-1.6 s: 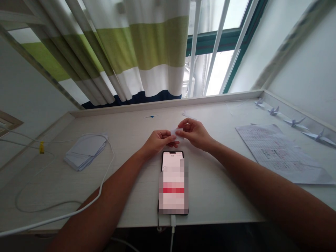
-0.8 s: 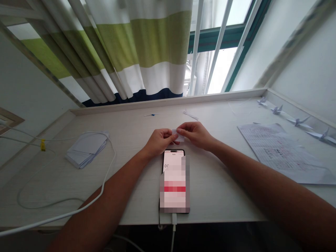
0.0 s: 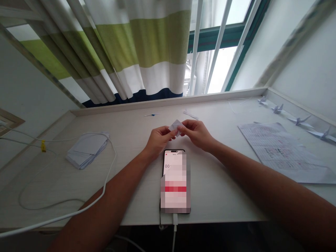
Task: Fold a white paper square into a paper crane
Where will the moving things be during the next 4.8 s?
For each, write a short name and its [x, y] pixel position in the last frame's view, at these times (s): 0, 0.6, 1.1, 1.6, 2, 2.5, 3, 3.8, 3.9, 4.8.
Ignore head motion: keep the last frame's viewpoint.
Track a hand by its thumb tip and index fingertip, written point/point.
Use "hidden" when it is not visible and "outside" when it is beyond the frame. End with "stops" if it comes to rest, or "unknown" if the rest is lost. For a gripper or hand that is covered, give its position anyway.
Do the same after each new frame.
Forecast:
left hand: [180, 129]/[177, 134] [178, 130]/[176, 132] [177, 128]/[175, 131] [182, 133]/[183, 134] [183, 134]/[182, 134] [183, 133]/[181, 135] [185, 135]/[185, 138] [185, 135]/[184, 138] [185, 136]/[185, 139] [179, 129]/[178, 132]

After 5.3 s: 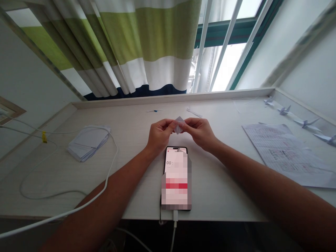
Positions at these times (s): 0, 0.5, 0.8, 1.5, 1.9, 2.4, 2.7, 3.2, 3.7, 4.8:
left hand: [179, 121]/[179, 124] [179, 121]/[179, 125] [181, 122]/[180, 124] [187, 127]/[187, 134] [187, 129]/[187, 134] [186, 130]/[185, 135] [187, 131]/[187, 137] [182, 128]/[180, 131] [175, 120]/[174, 118] [178, 122]/[174, 117]
right hand: [178, 124]/[178, 127] [178, 123]/[178, 127] [180, 121]/[180, 126] [184, 115]/[186, 124] [184, 116]/[185, 123] [180, 124]/[183, 130] [180, 123]/[184, 129] [182, 120]/[183, 122] [181, 122]/[178, 120] [180, 124]/[180, 122]

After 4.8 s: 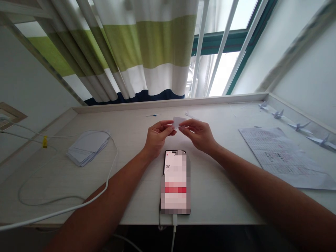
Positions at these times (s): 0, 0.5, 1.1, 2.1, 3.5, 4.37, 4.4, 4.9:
left hand: [176, 126]/[172, 121] [182, 132]/[180, 132] [183, 134]/[181, 134] [185, 134]/[181, 134] [184, 132]/[183, 130] [182, 130]/[181, 132] stops
right hand: [179, 128]/[179, 126] [179, 127]/[181, 124] [180, 125]/[181, 126] [180, 125]/[183, 122] [180, 125]/[180, 128] stops

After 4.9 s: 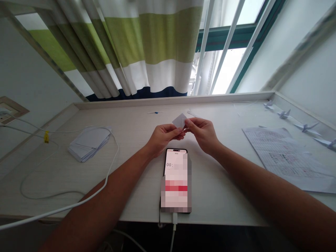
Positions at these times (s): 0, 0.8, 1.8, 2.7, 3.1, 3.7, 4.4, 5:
small folded white paper: [180, 122] [180, 122] [181, 122] [180, 122] [180, 122] [179, 123] [184, 127] [184, 131]
right hand: [185, 122]/[182, 125] [185, 119]/[183, 124] [181, 121]/[184, 128] [180, 125]/[182, 130] [179, 126]/[183, 130] [181, 124]/[181, 129] [182, 129]/[179, 121] [181, 129]/[182, 129]

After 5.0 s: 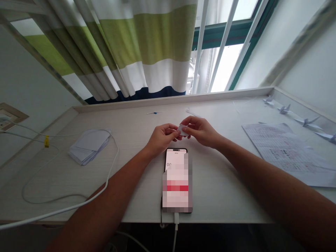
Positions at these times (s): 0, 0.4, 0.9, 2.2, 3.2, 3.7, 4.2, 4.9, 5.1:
left hand: [184, 131]/[179, 130] [181, 128]/[180, 124] [182, 127]/[180, 123] [182, 126]/[180, 127] [179, 128]/[177, 125] [179, 125]/[175, 125] [180, 125]/[173, 124] [181, 128]/[179, 127] [181, 127]/[178, 128]
right hand: [179, 129]/[180, 128] [180, 126]/[179, 125] [180, 124]/[182, 118] [178, 126]/[176, 124] [179, 128]/[184, 118] [178, 129]/[181, 120] stops

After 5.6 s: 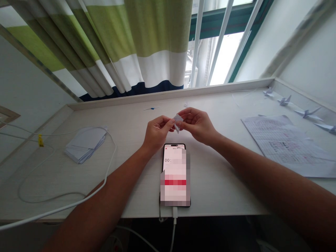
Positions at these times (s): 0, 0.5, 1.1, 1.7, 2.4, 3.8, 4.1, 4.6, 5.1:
left hand: [177, 119]/[175, 124] [177, 119]/[173, 125] [183, 124]/[182, 132] [182, 121]/[184, 130] [182, 124]/[183, 133] [177, 117]/[176, 122] [175, 116]/[175, 124] [174, 116]/[174, 123] [183, 125]/[180, 133]
right hand: [175, 124]/[178, 117] [174, 123]/[176, 116] [177, 119]/[180, 115] [177, 118]/[180, 115] [178, 118]/[181, 114] [177, 119]/[181, 126] [175, 120]/[180, 128] [174, 122]/[177, 129] [176, 120]/[183, 126]

